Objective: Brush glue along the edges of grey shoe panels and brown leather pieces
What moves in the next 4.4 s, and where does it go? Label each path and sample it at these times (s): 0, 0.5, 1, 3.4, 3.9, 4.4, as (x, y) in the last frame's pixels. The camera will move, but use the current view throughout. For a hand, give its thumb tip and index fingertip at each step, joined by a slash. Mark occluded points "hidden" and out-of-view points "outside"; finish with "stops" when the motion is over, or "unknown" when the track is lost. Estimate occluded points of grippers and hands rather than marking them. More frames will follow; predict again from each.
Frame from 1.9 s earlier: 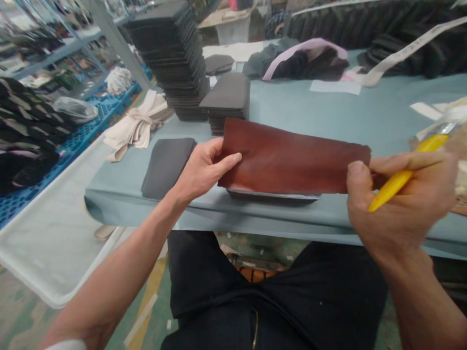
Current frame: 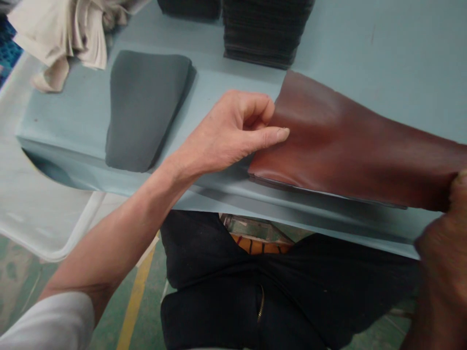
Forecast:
brown leather piece with grey backing: (358, 151) (350, 149) (355, 150) (328, 142) (330, 141) (339, 151)
left hand: (320, 139)/(261, 140) (313, 139)/(256, 141) (295, 138)/(261, 146) unknown

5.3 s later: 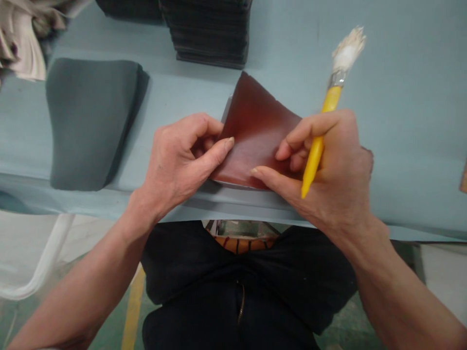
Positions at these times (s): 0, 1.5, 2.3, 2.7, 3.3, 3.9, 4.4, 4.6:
brown leather piece with grey backing: (281, 141) (280, 145) (272, 144) (272, 145) (273, 147) (277, 146) (278, 144) (280, 142)
yellow-handled glue brush: (328, 112) (316, 109) (316, 114) (317, 114) (317, 112) (311, 120) stops
left hand: (230, 142)/(219, 149) (228, 141)/(212, 153) (229, 165)/(209, 161) (227, 171)/(209, 162) (225, 177)/(209, 165) (218, 171)/(210, 131) (230, 145)/(218, 105) (228, 133)/(218, 95)
right hand: (248, 174)/(285, 147) (247, 180)/(273, 142) (247, 177)/(279, 144) (248, 176)/(277, 144) (244, 179)/(277, 146) (244, 172)/(271, 150) stops

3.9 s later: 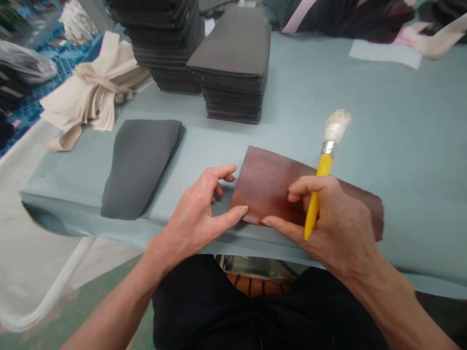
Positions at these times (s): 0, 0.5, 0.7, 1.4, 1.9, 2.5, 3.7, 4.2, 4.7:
yellow-handled glue brush: (323, 173) (321, 173) (321, 173) (320, 177) (360, 180) (338, 175) (358, 177) (356, 179) (355, 181)
left hand: (241, 208)/(236, 174) (252, 185)/(243, 154) (251, 176)/(243, 147) (285, 196)/(294, 185) (296, 200)/(291, 165) (281, 196)/(291, 163) (297, 205)/(282, 157) (296, 203)/(277, 156) (294, 196)/(276, 154)
right hand: (266, 211)/(289, 193) (270, 206)/(289, 194) (270, 207)/(288, 194) (274, 206)/(290, 199) (321, 191)/(327, 190) (305, 190)/(298, 187) (318, 194)/(322, 185) (315, 195)/(319, 186) (314, 194)/(317, 185)

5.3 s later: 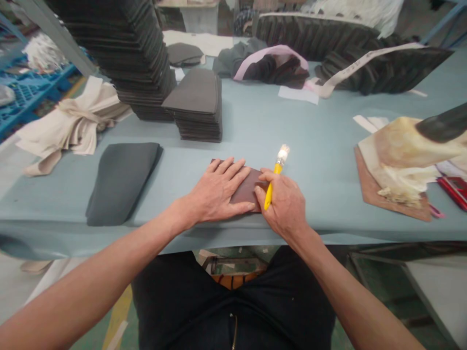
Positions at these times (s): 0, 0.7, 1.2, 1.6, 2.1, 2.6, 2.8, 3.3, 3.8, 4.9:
brown leather piece with grey backing: (248, 187) (248, 187) (248, 187) (248, 187) (248, 187) (248, 187) (248, 187) (251, 187) (254, 188) (257, 181)
yellow-handled glue brush: (277, 175) (275, 175) (259, 171) (261, 170) (258, 173) (257, 173) (302, 155) (318, 193) (319, 188) (330, 175)
left hand: (253, 207)/(249, 170) (255, 213)/(250, 172) (258, 214)/(249, 170) (251, 214)/(242, 167) (234, 219)/(230, 168) (234, 216)/(230, 166) (232, 216)/(228, 165) (254, 219)/(249, 173) (251, 218)/(250, 172) (243, 201)/(250, 184)
right hand: (258, 188)/(258, 180) (257, 189)/(257, 182) (247, 188)/(244, 177) (237, 196)/(245, 179) (231, 204)/(239, 182) (232, 199)/(240, 180) (268, 178)/(277, 161) (292, 193)/(300, 189) (294, 192)/(302, 189) (298, 170)/(310, 166)

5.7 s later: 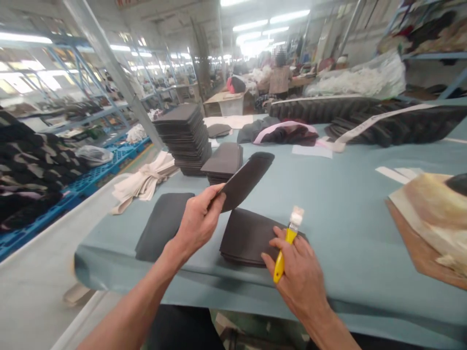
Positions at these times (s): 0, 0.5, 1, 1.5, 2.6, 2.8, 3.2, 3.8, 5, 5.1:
brown leather piece with grey backing: (244, 181) (221, 147) (222, 156) (222, 160) (227, 157) stops
yellow-handled glue brush: (287, 245) (287, 244) (288, 249) (288, 248) (288, 245) (287, 245) (288, 246) (289, 245) (294, 243) (298, 242)
small stack of grey shoe panels: (259, 240) (259, 240) (259, 240) (259, 240) (259, 240) (259, 240) (259, 240) (259, 240) (259, 240) (276, 237)
left hand: (223, 195)/(230, 190) (216, 143)/(216, 139) (221, 144)/(219, 147) (219, 146)/(214, 146) unknown
right hand: (267, 249)/(271, 245) (268, 250)/(269, 247) (267, 257)/(271, 251) (267, 255)/(270, 249) (267, 251)/(270, 248) (267, 251)/(270, 247) (268, 250)/(270, 246) (268, 250)/(271, 246) (270, 255)/(274, 248) (275, 255)/(279, 249)

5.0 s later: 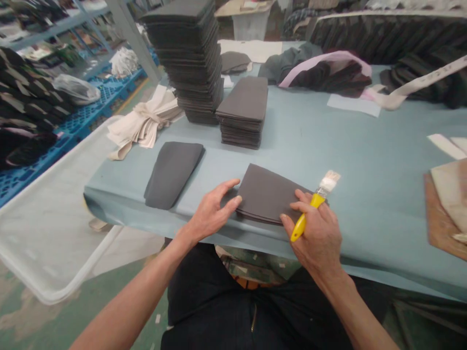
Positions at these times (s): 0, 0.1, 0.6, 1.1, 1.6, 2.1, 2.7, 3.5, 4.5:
yellow-handled glue brush: (314, 205) (319, 205) (298, 164) (285, 168) (304, 162) (353, 192) (352, 195) (350, 199) (319, 150)
small stack of grey shoe panels: (277, 197) (277, 196) (275, 197) (274, 197) (276, 195) (280, 197) (281, 197) (284, 203) (288, 202)
left hand: (238, 196)/(240, 181) (240, 200)/(241, 183) (248, 217)/(240, 178) (246, 219)/(245, 187) (244, 215)/(241, 184) (241, 209)/(239, 181) (247, 211)/(241, 181) (250, 216)/(241, 186) (276, 203)/(276, 200)
right hand: (283, 213)/(289, 208) (288, 214)/(294, 209) (275, 178)/(283, 169) (265, 181)/(271, 172) (280, 173)/(287, 167) (364, 190)/(341, 185) (368, 191)/(337, 186) (363, 195)/(338, 191) (330, 127)/(311, 149)

